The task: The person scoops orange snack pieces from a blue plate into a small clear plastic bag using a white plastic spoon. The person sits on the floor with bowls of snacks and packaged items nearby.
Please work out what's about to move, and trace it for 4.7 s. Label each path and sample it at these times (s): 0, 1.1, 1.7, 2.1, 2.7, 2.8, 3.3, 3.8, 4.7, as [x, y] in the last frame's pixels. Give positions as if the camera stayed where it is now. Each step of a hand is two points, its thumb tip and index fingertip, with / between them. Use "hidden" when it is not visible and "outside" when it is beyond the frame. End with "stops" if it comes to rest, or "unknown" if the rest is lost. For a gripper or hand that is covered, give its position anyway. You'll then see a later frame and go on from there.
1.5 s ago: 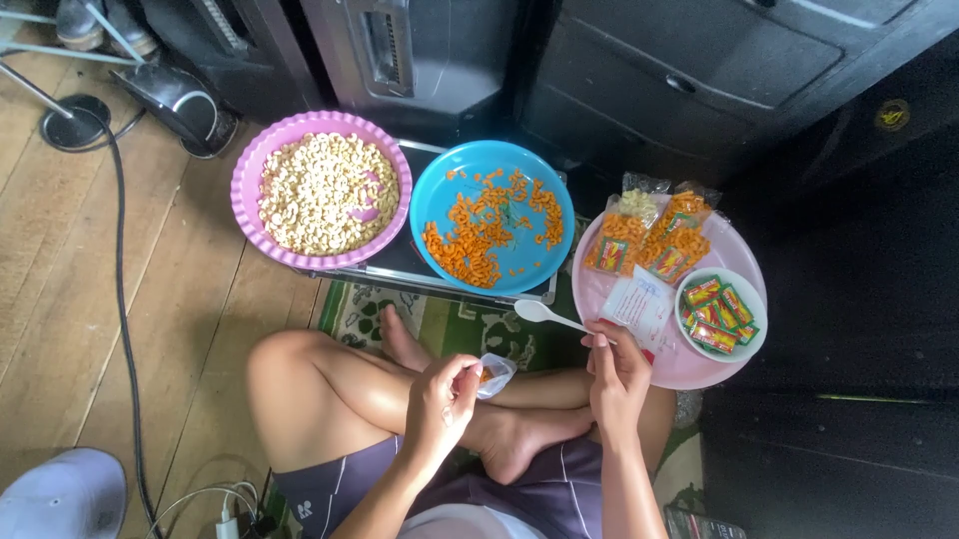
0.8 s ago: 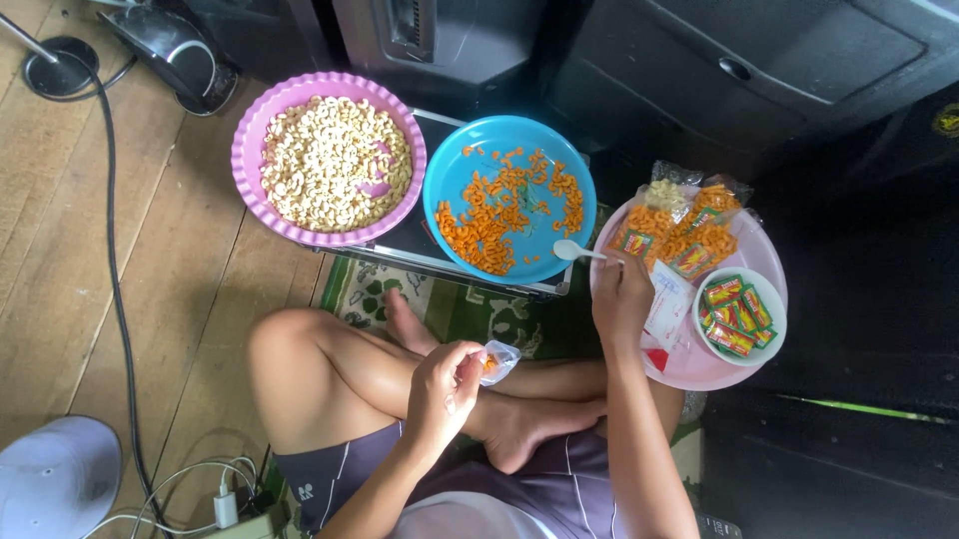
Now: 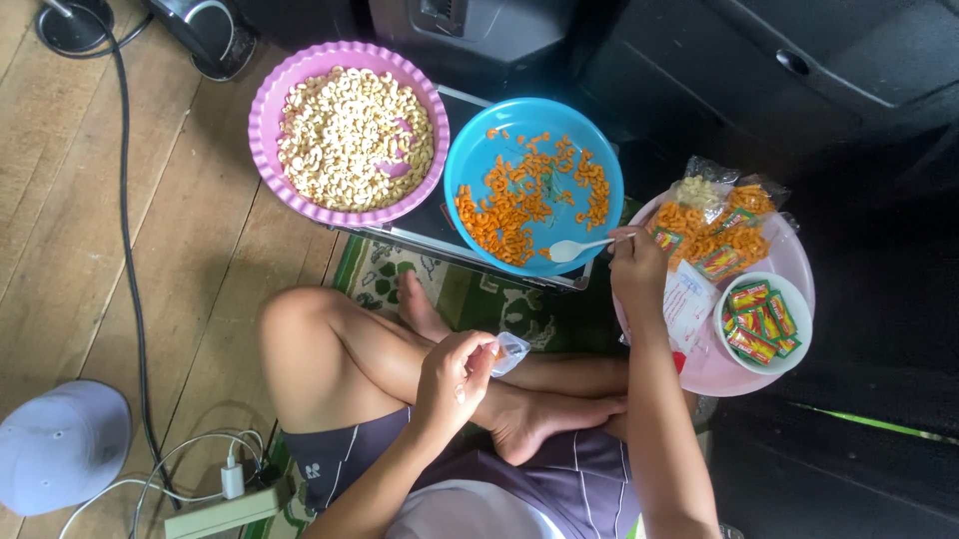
white plastic spoon: [581, 247] [566, 253] [577, 247] [562, 247] [582, 311] [578, 335] [544, 378] [538, 416] [527, 464]
small clear plastic bag: [506, 353] [508, 354] [510, 352] [508, 348] [511, 346] [508, 350] [523, 376] [522, 406] [513, 438]
left hand: [492, 347]/[495, 348] [491, 349]/[495, 348] [494, 348]/[496, 348] [489, 345]/[494, 344] [493, 342]/[495, 345] [494, 344]/[496, 346] [511, 361]/[513, 363] [506, 388]/[513, 388] [502, 414]/[506, 413]
right hand: [624, 235]/[608, 236] [615, 263]/[598, 257] [620, 257]/[602, 251] [611, 258]/[593, 251] [647, 308]/[633, 313] [644, 329]/[627, 334] [554, 383]/[536, 377] [550, 420]/[544, 423] [542, 462]/[524, 454]

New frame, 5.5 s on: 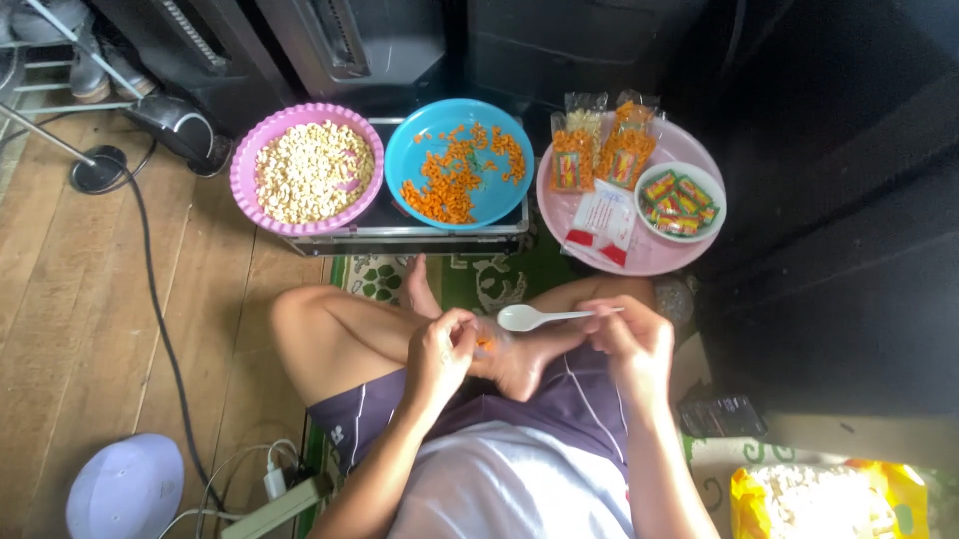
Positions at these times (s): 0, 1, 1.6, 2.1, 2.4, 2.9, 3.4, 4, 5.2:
white plastic spoon: [542, 317] [492, 207] stops
small clear plastic bag: [489, 341] [492, 308] [512, 307] [497, 293] [499, 298] [500, 308] [509, 313] [513, 312] [524, 325]
left hand: [472, 330]/[477, 328] [477, 288]/[488, 274] [526, 347]/[513, 337] [519, 331]/[503, 313] [518, 335]/[506, 324] [506, 327]/[501, 320] [501, 328]/[496, 323] [502, 323]/[505, 305] [510, 336]/[511, 319]
right hand: [599, 310]/[581, 311] [513, 338]/[500, 279] [543, 285]/[540, 286] [516, 320]/[513, 317] [520, 323]/[514, 323] [503, 324]/[514, 325] [511, 316]/[513, 321] [514, 320]/[525, 320] [532, 298]/[530, 295]

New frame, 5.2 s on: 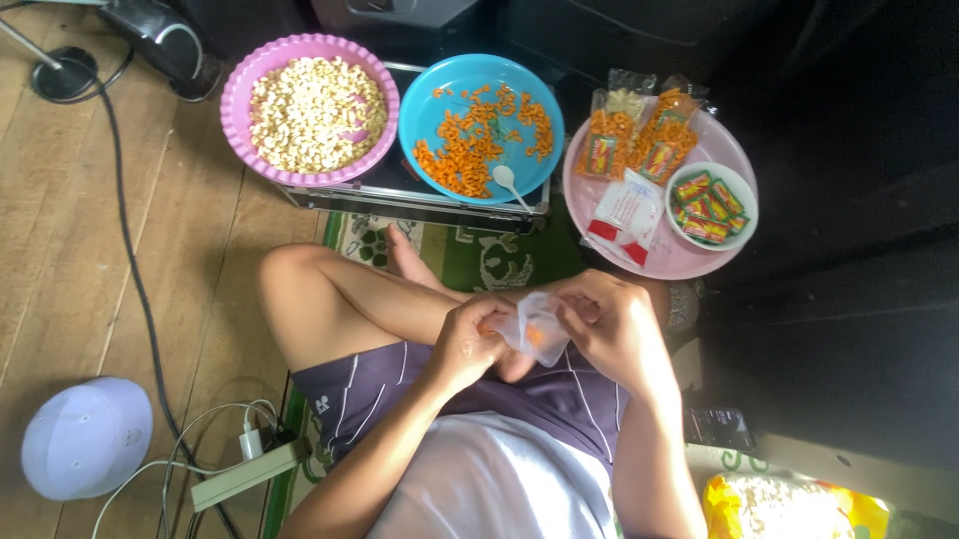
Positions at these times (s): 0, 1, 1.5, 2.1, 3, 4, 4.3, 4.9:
white plastic spoon: [511, 187] [511, 187] [511, 187] [516, 191] [508, 196] [532, 287] [516, 291] [516, 286]
small clear plastic bag: [535, 328] [515, 302] [504, 305] [503, 294] [501, 295] [514, 308] [510, 320] [514, 319]
left hand: [514, 333]/[518, 315] [496, 307]/[494, 297] [487, 299]/[487, 292] [487, 294]/[487, 295] [484, 294]/[486, 297] [498, 309]/[498, 314] stops
right hand: [552, 305]/[550, 301] [532, 289]/[533, 290] [533, 262]/[552, 250] [547, 224]/[539, 215] [553, 231]/[540, 222] [588, 310]/[571, 311] [526, 313]/[521, 310] [539, 316]/[523, 311]

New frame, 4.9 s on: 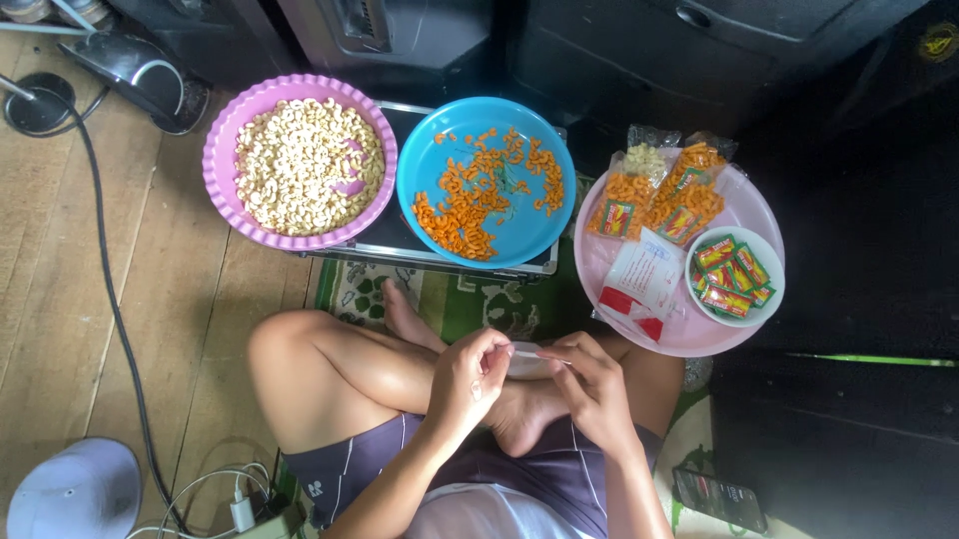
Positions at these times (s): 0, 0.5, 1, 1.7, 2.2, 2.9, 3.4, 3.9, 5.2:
white plastic spoon: [533, 355] [532, 364] [536, 358] [530, 354] [525, 351] [563, 252] [517, 237] stops
right hand: [554, 362]/[536, 355] [546, 367]/[529, 361] [551, 365]/[535, 356] [542, 362]/[531, 354] [540, 361]/[527, 353] [611, 255]/[598, 261] [565, 240]/[549, 237] stops

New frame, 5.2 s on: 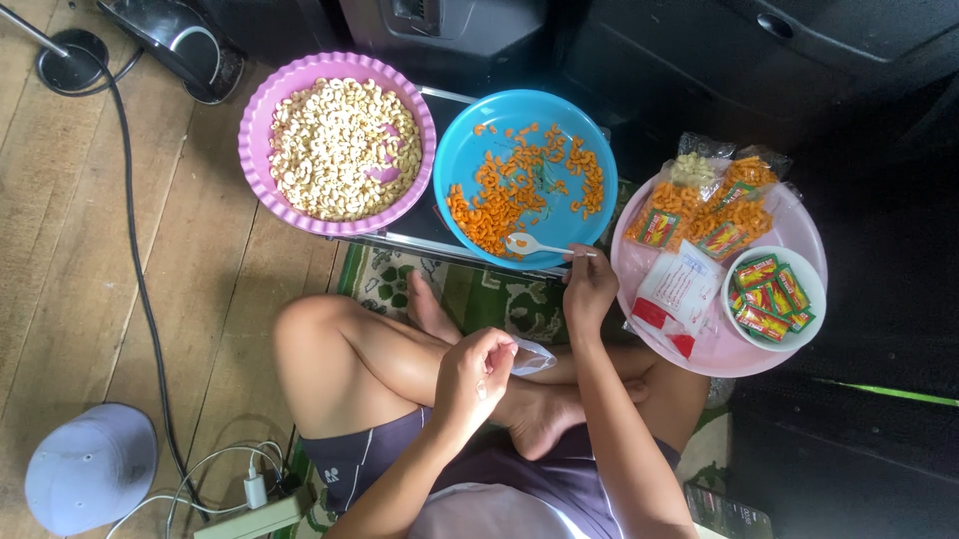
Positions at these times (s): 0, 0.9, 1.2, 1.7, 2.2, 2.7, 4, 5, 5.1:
white plastic spoon: [541, 247] [580, 379] [550, 388] [547, 394] [545, 389] [540, 390] [539, 241] stops
small clear plastic bag: [529, 356] [532, 367] [535, 378] [534, 385] [532, 381] [528, 382] [534, 389] [551, 373] [549, 375]
left hand: [512, 349]/[512, 354] [513, 360]/[514, 364] [521, 369]/[519, 375] [520, 373]/[519, 380] [518, 372]/[517, 379] [515, 370]/[518, 375] [516, 371]/[524, 363] [561, 435]/[543, 381] [558, 427]/[544, 386]
right hand: [587, 253]/[570, 246] [624, 359]/[607, 365] [565, 387]/[545, 379] [558, 394]/[536, 377] [548, 389]/[539, 379] [542, 391]/[535, 378] [551, 400]/[535, 330] [556, 397]/[555, 391] [551, 399]/[550, 395]

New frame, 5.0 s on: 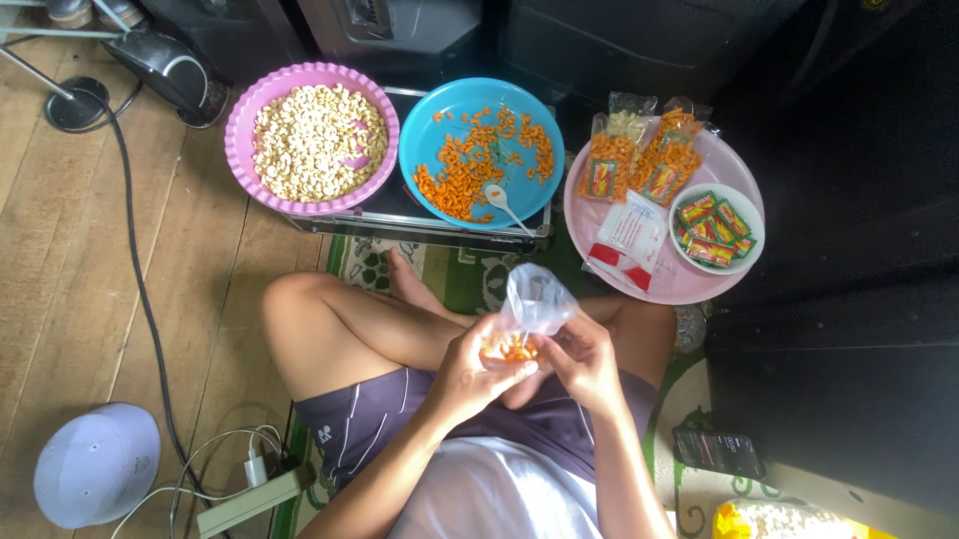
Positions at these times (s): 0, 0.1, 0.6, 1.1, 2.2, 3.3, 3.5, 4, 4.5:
small clear plastic bag: [529, 316] [528, 318] [530, 316] [535, 324] [526, 303] [535, 321] [537, 336] [528, 311] [524, 293]
left hand: [545, 373]/[524, 329] [542, 364]/[525, 332] [552, 374]/[534, 335] [545, 374]/[531, 352] [533, 353]/[521, 321] [517, 348]/[508, 335] [524, 357]/[523, 324] [524, 323]/[511, 297] [517, 311]/[508, 290]
right hand: [535, 334]/[534, 329] [531, 337]/[530, 333] [534, 340]/[536, 338] [558, 318]/[560, 324] [525, 352]/[527, 335] [572, 309]/[566, 300] [563, 313]/[554, 307] [549, 305]/[542, 298] [540, 281]/[538, 278]

